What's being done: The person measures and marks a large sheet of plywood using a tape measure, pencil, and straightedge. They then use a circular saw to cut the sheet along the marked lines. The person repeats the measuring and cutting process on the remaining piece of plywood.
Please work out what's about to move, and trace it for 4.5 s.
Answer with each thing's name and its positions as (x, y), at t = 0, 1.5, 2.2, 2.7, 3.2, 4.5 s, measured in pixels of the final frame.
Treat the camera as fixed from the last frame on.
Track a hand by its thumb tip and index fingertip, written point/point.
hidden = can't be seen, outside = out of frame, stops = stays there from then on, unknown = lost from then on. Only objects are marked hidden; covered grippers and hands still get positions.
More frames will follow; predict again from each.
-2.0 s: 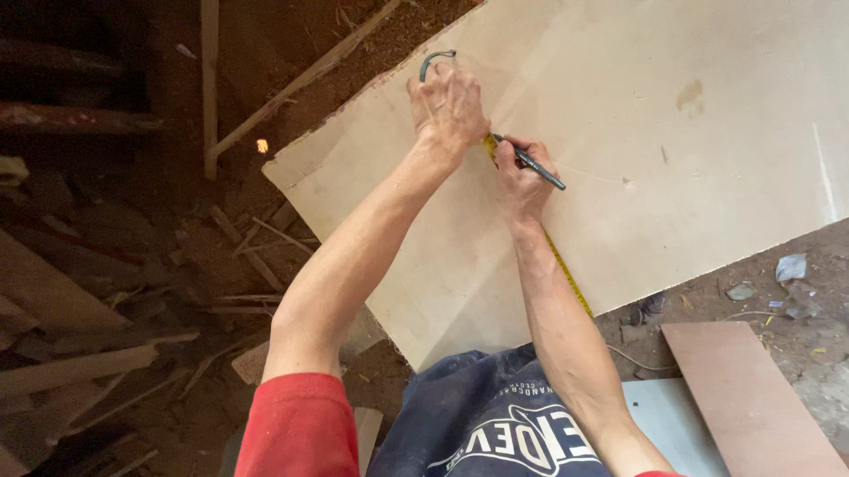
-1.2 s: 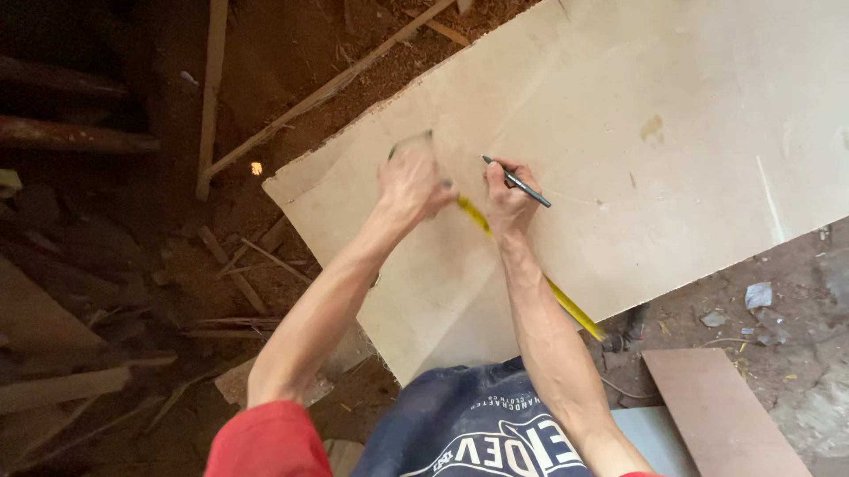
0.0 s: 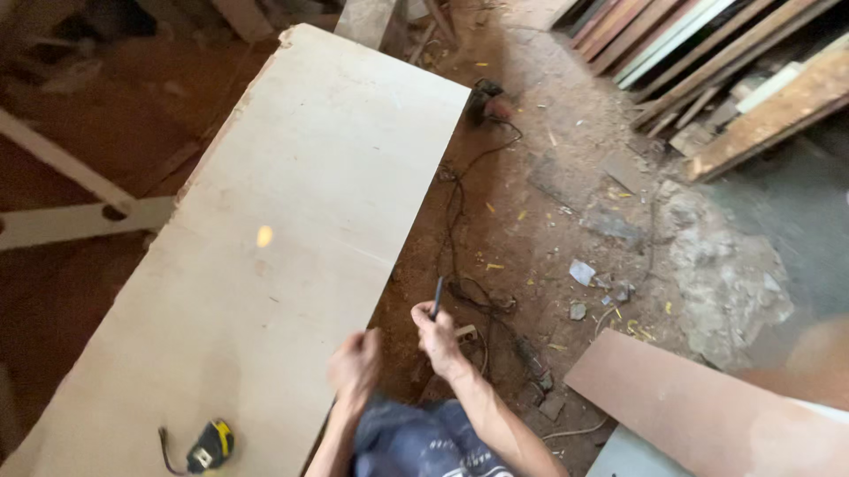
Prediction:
black pen: (436, 299) outside hidden hidden hidden (371, 23)
long dark wooden straightedge: hidden hidden outside outside outside (342, 101)
left hand: (372, 332)/(368, 339) outside outside outside outside (350, 103)/(341, 125)
right hand: (416, 314)/(416, 316) outside outside outside outside (374, 22)/(372, 19)

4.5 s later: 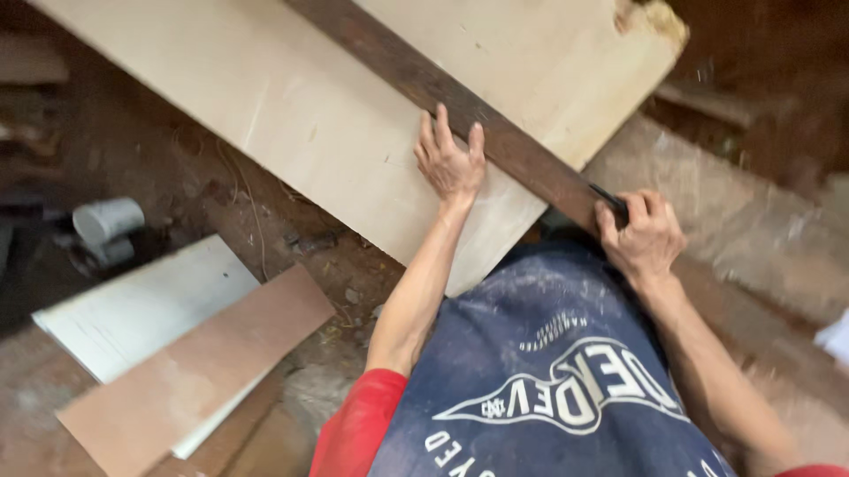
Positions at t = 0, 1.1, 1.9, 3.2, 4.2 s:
black pen: (606, 197) (579, 169) (603, 145) (595, 163) (596, 160)
long dark wooden straightedge: (471, 119) (471, 99) (478, 101) (427, 68) (431, 68)
left hand: (477, 131)/(439, 108) (458, 55)/(385, 35) (454, 57)/(382, 37) (401, 17)/(349, 16) (401, 20)/(351, 16)
right hand: (600, 205)/(618, 201) (569, 184)/(596, 160) (595, 150)/(600, 153) (597, 167)/(597, 163) (595, 160)/(596, 159)

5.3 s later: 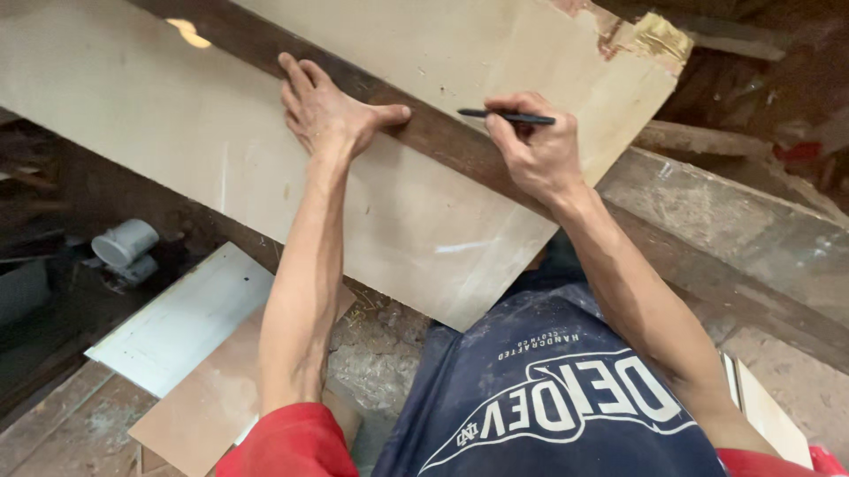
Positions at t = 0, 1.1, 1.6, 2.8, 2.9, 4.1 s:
black pen: (508, 117) (674, 179) outside (255, 24) outside outside
long dark wooden straightedge: (405, 119) (400, 112) (354, 88) (283, 42) (251, 20) outside
left hand: (402, 115)/(298, 60) (401, 111)/(298, 61) (387, 112)/(295, 39) (274, 76)/(234, 7) (184, 9)/outside outside
right hand: (494, 119)/(492, 109) (655, 181)/(656, 171) outside (252, 19)/(248, 10) outside outside

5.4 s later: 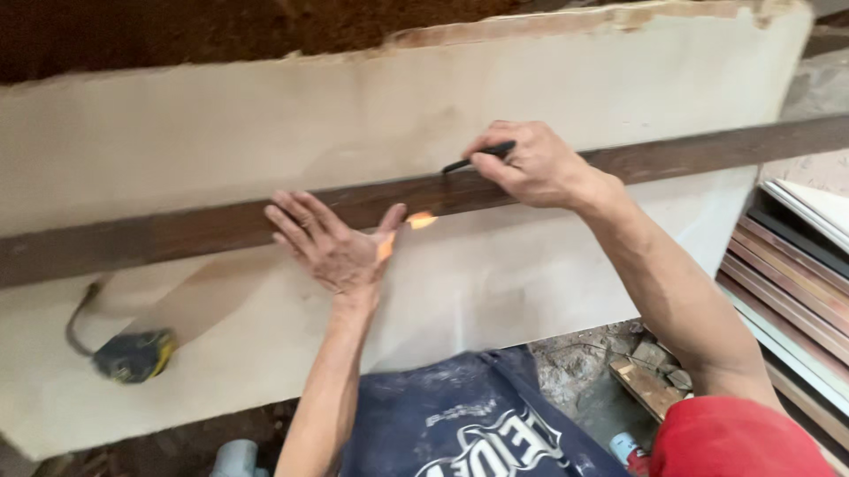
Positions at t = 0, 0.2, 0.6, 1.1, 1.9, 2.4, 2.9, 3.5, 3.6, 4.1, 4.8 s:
black pen: (479, 158) (625, 134) (618, 200) (610, 287) outside outside hidden hidden hidden outside hidden
long dark wooden straightedge: (424, 197) (480, 190) (462, 183) (430, 238) (810, 136) outside outside outside outside hidden hidden
left hand: (399, 208)/(293, 192) (459, 199)/(370, 171) (451, 201)/(387, 162) (345, 294)/(361, 271) outside outside outside outside outside outside (691, 241)/(679, 243)
right hand: (471, 161)/(466, 158) (629, 138)/(615, 138) (757, 111)/(762, 131) (582, 277)/(593, 285) outside outside outside outside outside outside (637, 205)/(634, 193)

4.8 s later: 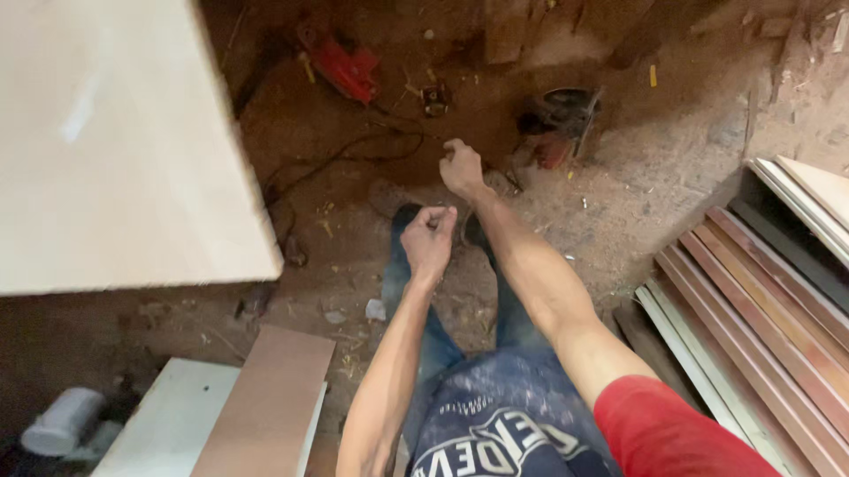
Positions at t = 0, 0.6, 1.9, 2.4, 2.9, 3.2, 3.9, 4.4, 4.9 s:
red and grey circular saw: (560, 125) (572, 120) (324, 2) hidden hidden hidden hidden hidden hidden
left hand: (452, 209)/(447, 214) (500, 173)/(491, 161) (229, 183)/(248, 191) (217, 117)/(161, 164) outside outside outside outside outside
right hand: (445, 159)/(449, 142) (521, 142)/(529, 120) (374, 181)/(350, 64) unknown

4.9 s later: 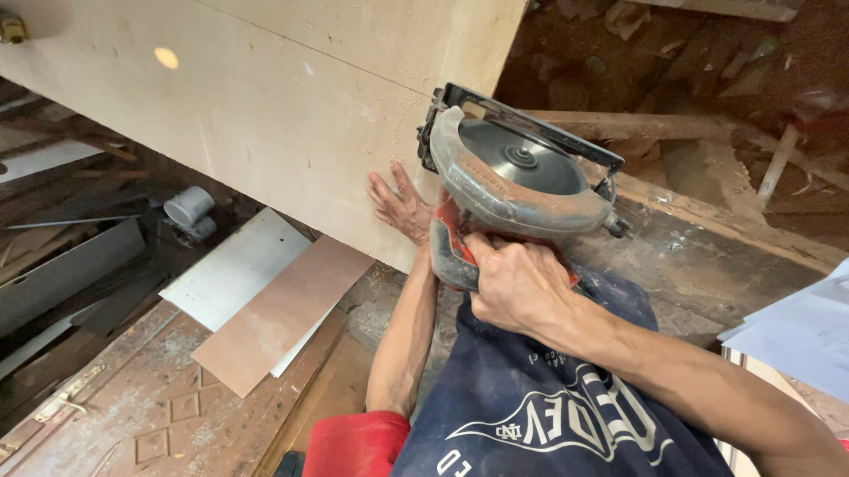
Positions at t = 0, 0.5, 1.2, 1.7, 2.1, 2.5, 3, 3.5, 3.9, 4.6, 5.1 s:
red and grey circular saw: (511, 178) (506, 173) (497, 170) (485, 165) (478, 164) (468, 157) (452, 151) (435, 148) (422, 145) (396, 138) (381, 132)
left hand: (454, 184)/(396, 163) (454, 185)/(396, 164) (455, 185)/(396, 165) (450, 184)/(397, 165) (448, 184)/(394, 166) (442, 188)/(392, 166) (439, 191)/(390, 167) (434, 189)/(391, 166) (423, 187)/(388, 169) (421, 180)/(381, 173) (417, 174)/(371, 175)
right hand: (481, 280)/(474, 245) (473, 282)/(467, 241) (462, 276)/(459, 239) (455, 265)/(450, 238) (446, 265)/(443, 236) (437, 261)/(433, 228) (421, 254)/(418, 223) (405, 249)/(404, 217) (395, 241)/(391, 212) (378, 234)/(368, 198) (362, 230)/(356, 186)

